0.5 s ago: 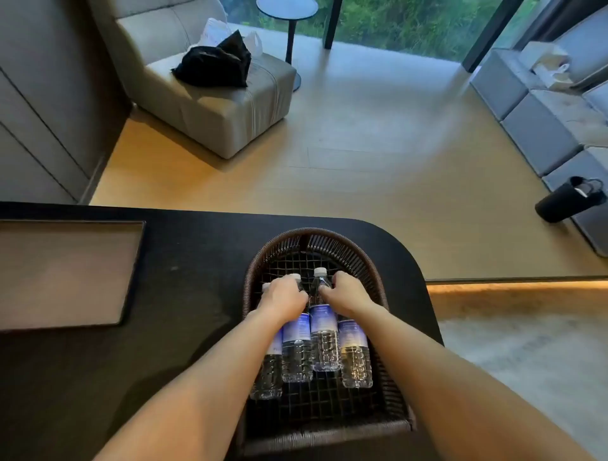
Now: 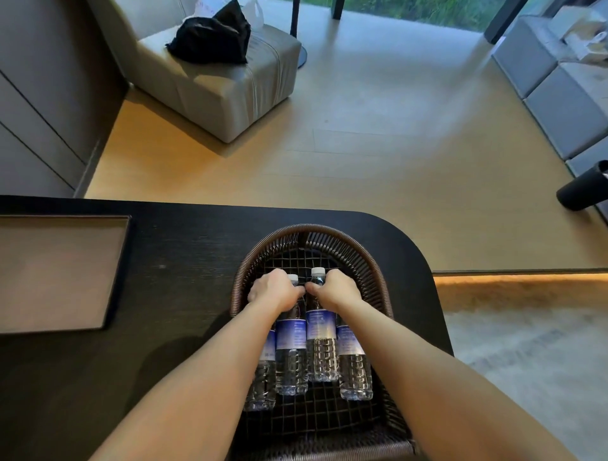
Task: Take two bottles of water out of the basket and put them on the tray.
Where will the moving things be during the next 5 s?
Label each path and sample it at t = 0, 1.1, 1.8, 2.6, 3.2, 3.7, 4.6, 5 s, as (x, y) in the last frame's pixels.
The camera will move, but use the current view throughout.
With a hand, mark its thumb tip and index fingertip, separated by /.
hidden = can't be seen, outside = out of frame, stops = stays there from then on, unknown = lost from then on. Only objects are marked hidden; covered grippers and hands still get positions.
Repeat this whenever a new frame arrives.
water bottle with blue label: (292, 336) (293, 374) (129, 353) outside outside outside outside outside
water bottle with blue label: (321, 326) (334, 366) (222, 320) outside outside outside outside outside
left hand: (304, 287)/(285, 286) (317, 378)/(311, 365) (106, 374)/(72, 334) outside outside outside outside outside
right hand: (306, 284)/(321, 290) (335, 375)/(344, 345) (190, 341)/(206, 293) outside outside outside outside outside

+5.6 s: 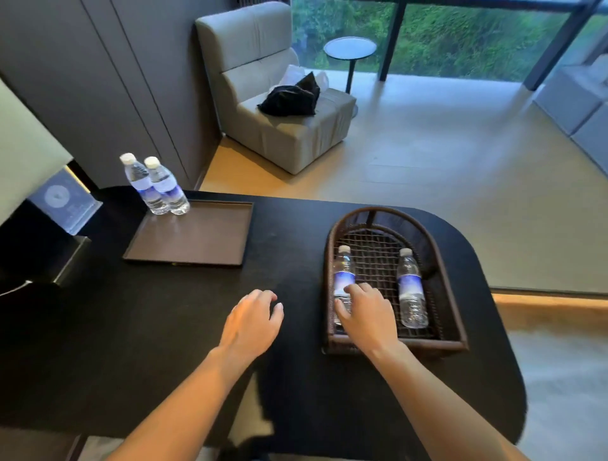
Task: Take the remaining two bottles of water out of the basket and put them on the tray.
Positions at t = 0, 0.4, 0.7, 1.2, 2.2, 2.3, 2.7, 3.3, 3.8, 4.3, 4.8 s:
water bottle with blue label: (343, 283) (343, 283) (343, 283) (352, 288) (370, 288) (372, 286) (345, 278) (209, 227) (187, 190) (196, 185) (198, 186)
water bottle with blue label: (410, 288) (410, 288) (410, 288) (403, 288) (406, 291) (412, 290) (403, 282) (263, 229) (221, 197) (222, 188) (225, 188)
left hand: (279, 302)/(276, 297) (364, 304)/(356, 308) (372, 276)/(357, 271) (362, 270)/(340, 257) (385, 278)/(370, 274) (388, 280)/(373, 272) (363, 285)/(342, 256) (220, 231)/(203, 208) (195, 195)/(184, 178) (201, 190)/(191, 175) (203, 190)/(192, 176)
right hand: (336, 299)/(346, 298) (415, 311)/(423, 304) (413, 289)/(420, 286) (399, 272)/(415, 275) (400, 283)/(413, 275) (405, 286)/(420, 274) (391, 289)/(417, 264) (248, 236)/(265, 211) (207, 198)/(220, 180) (208, 190)/(223, 176) (212, 190)/(227, 175)

